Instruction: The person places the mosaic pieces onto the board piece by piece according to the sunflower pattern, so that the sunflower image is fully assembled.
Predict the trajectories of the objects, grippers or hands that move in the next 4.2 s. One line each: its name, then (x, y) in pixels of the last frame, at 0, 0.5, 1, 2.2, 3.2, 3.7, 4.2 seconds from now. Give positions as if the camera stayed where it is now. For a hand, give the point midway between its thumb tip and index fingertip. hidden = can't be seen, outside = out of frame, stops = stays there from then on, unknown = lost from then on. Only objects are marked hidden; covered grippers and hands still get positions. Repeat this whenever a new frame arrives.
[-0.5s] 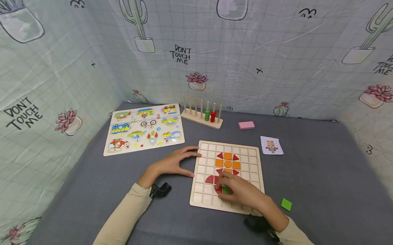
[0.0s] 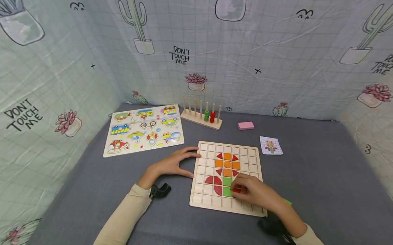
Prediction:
green square mosaic tile: (289, 203) (289, 203) (289, 203) (285, 195) (271, 192) (252, 197) (237, 205)
right hand: (230, 195) (251, 196) (275, 195) (281, 197) (265, 194) (246, 202) (232, 210)

